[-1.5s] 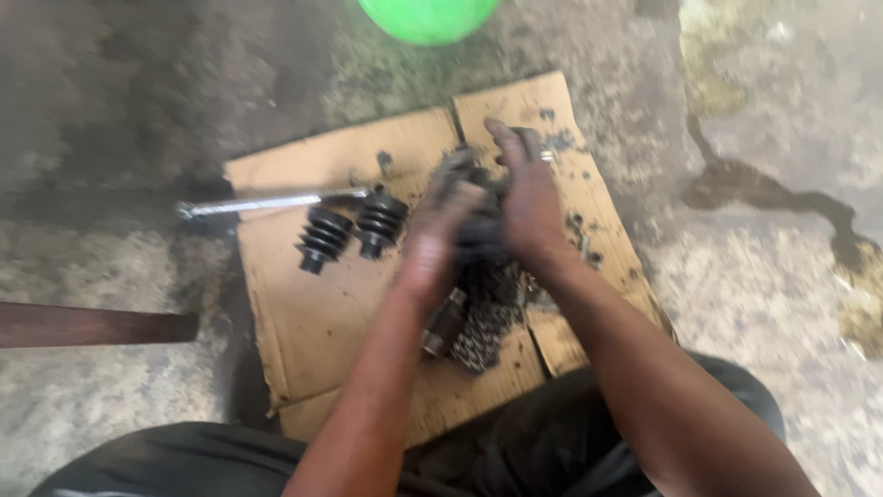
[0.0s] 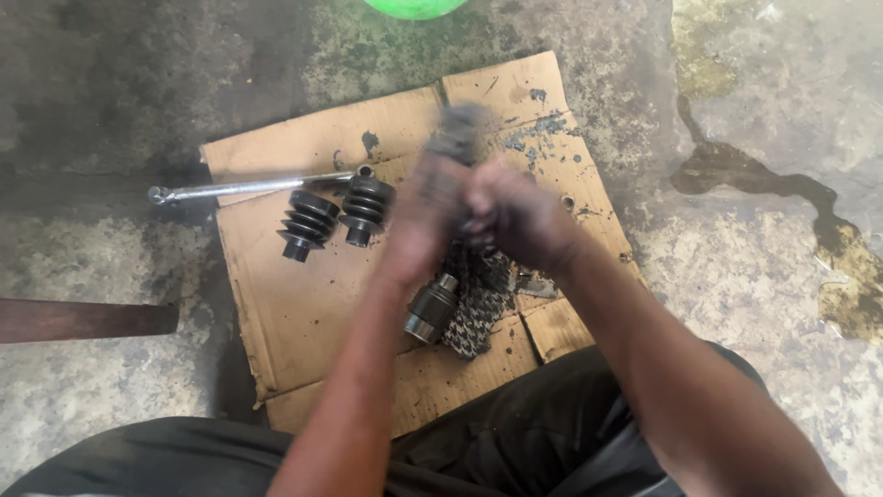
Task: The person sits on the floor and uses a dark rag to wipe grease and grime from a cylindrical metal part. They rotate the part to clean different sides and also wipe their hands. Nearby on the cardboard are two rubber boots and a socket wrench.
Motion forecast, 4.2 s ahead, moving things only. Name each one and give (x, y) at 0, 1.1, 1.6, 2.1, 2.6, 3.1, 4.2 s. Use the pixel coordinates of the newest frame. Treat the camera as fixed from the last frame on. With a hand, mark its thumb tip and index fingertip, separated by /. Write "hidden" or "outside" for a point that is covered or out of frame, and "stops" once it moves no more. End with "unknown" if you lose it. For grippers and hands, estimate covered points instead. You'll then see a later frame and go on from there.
dark grey rag: (455, 159) (444, 152) (463, 171) (420, 169) (372, 177) (382, 158) (391, 175)
left hand: (441, 162)/(450, 138) (455, 179)/(450, 140) (459, 158)/(449, 141) (392, 140)/(400, 139) (331, 156)/(354, 160) (390, 162)/(376, 149) (360, 128)/(394, 130)
right hand: (481, 174)/(480, 220) (456, 213)/(501, 93) (478, 152)/(553, 65) (425, 218)/(455, 98) (411, 297)/(372, 219) (424, 298)/(429, 287) (429, 300)/(477, 291)

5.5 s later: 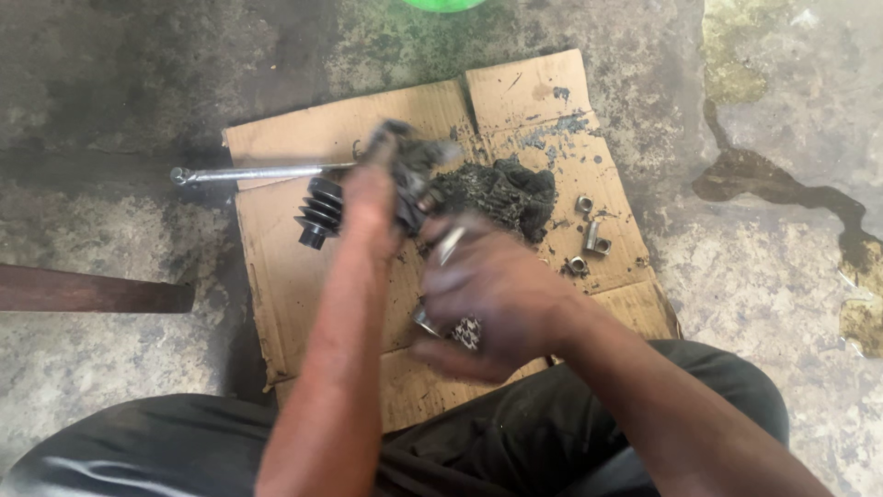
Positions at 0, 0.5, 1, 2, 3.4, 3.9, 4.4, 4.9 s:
dark grey rag: (414, 168) (541, 150) (490, 138) (429, 208) (405, 229) (460, 203) (516, 160) (417, 228)
left hand: (394, 123)/(422, 133) (510, 171)/(547, 176) (462, 195)/(500, 114) (297, 122)/(378, 96) (275, 168)/(386, 108) (297, 198)/(395, 115) (366, 177)/(475, 113) (225, 182)/(332, 74)
right hand: (421, 323)/(442, 324) (535, 109)/(524, 119) (504, 139)/(492, 124) (473, 232)/(448, 185) (415, 258)/(411, 229) (444, 212)/(453, 205) (519, 152)/(518, 136) (402, 242)/(409, 241)

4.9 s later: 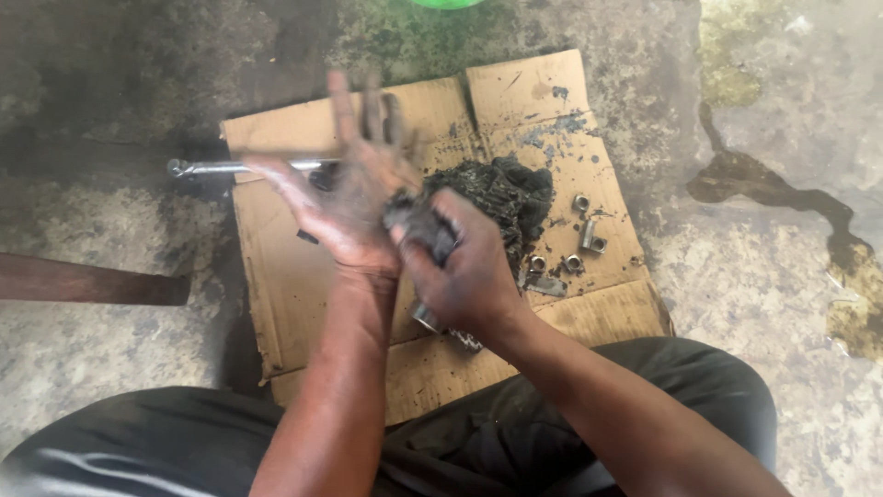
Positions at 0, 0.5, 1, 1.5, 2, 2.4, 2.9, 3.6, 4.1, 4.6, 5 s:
dark grey rag: (421, 225) (491, 180) (549, 135) (444, 202) (551, 179) (517, 173) (490, 155) (515, 161) (615, 121) (595, 124) (518, 153)
left hand: (231, 176)/(338, 70) (320, 161)/(425, 82) (505, 182)/(553, 169) (475, 206)/(487, 140) (463, 150)/(367, 61) (492, 177)/(534, 104) (541, 212)/(525, 169) (467, 202)/(511, 133) (489, 218)/(572, 168) (561, 264)/(599, 259) (526, 243)/(553, 240)
right hand: (405, 238)/(412, 238) (472, 184)/(467, 176) (537, 137)/(527, 126) (479, 184)/(470, 199) (600, 162)/(543, 149) (504, 162)/(484, 170) (494, 169)/(501, 102) (531, 154)/(519, 150) (632, 91)/(601, 96) (603, 74)/(583, 97) (505, 166)/(490, 130)

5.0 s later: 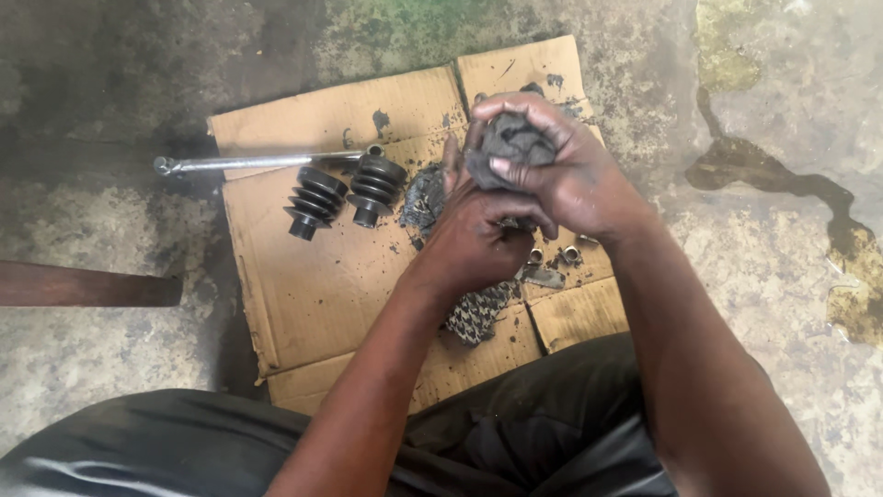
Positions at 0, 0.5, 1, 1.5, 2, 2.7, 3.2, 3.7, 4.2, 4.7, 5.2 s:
dark grey rag: (510, 149) (570, 111) (521, 153) (579, 136) (488, 150) (449, 194) (439, 171) (499, 188) (507, 151) (456, 166) (519, 172)
left hand: (521, 241)/(548, 237) (559, 251)/(572, 249) (562, 245)/(513, 118) (581, 238)/(526, 110) (404, 167)/(422, 95) (302, 149)/(379, 62) (402, 206)/(427, 123) (462, 194)/(325, 63) (459, 153)/(458, 135) (410, 151)/(390, 111) (459, 165)/(481, 168)
right hand: (498, 163)/(481, 127) (571, 84)/(553, 77) (502, 160)/(506, 151) (576, 110)/(562, 103) (498, 139)/(476, 138) (452, 186)/(445, 135) (431, 206)/(417, 171) (537, 153)/(499, 128) (667, 84)/(540, 91) (547, 131)/(563, 107) (564, 100)/(561, 114)

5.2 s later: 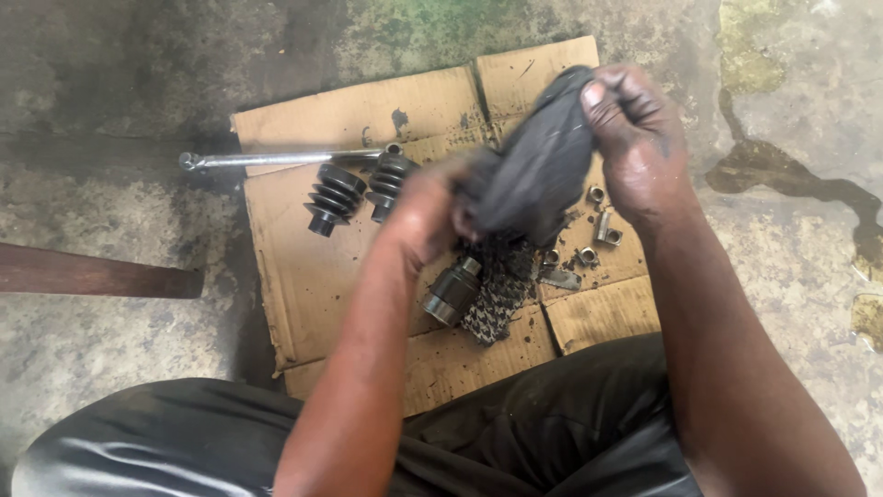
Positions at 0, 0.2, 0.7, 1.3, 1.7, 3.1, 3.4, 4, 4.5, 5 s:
dark grey rag: (535, 166) (549, 173) (504, 147) (505, 193) (505, 182) (502, 188) (509, 211) (487, 179) (462, 157) (498, 176)
left hand: (475, 158)/(497, 162) (501, 199)/(523, 174) (506, 151)/(510, 126) (497, 156)/(493, 150) (468, 142)/(471, 125) (458, 120)/(443, 104) (490, 138)/(475, 103) (410, 119)/(442, 96) (456, 150)/(457, 113) (439, 136)/(461, 150)
right hand: (584, 93)/(580, 106) (581, 100)/(580, 108) (498, 146)/(505, 71) (531, 124)/(528, 122) (558, 135)/(552, 123) (549, 129)/(549, 126) (525, 122)/(490, 123) (567, 135)/(528, 79) (467, 182)/(486, 105) (547, 133)/(534, 63)

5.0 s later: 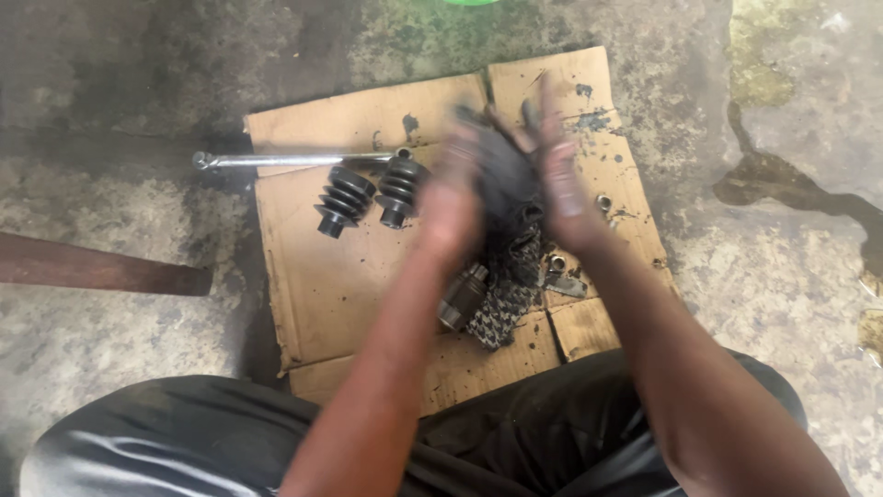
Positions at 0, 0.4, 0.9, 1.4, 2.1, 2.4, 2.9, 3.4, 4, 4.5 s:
dark grey rag: (505, 179) (449, 194) (449, 154) (510, 194) (561, 182) (551, 192) (479, 204) (500, 190) (517, 254) (514, 266)
cylindrical metal joint housing: (465, 298) (465, 298) (465, 298) (465, 298) (465, 298) (466, 286) (480, 179) (488, 166) (512, 167) (521, 184)
left hand: (447, 139)/(468, 153) (413, 130)/(433, 123) (447, 139)/(456, 137) (524, 172)/(520, 144) (469, 254)/(448, 243) (457, 310)/(440, 279) (442, 144)/(426, 129) (435, 124)/(450, 151) (477, 136)/(477, 137) (489, 151)/(494, 140)
right hand: (557, 139)/(544, 69) (465, 228)/(477, 105) (478, 233)/(462, 138) (550, 154)/(544, 66) (582, 177)/(563, 156) (565, 172)/(541, 158) (504, 184)/(492, 146) (501, 210)/(511, 166) (535, 173)/(526, 155) (538, 185)/(523, 153)

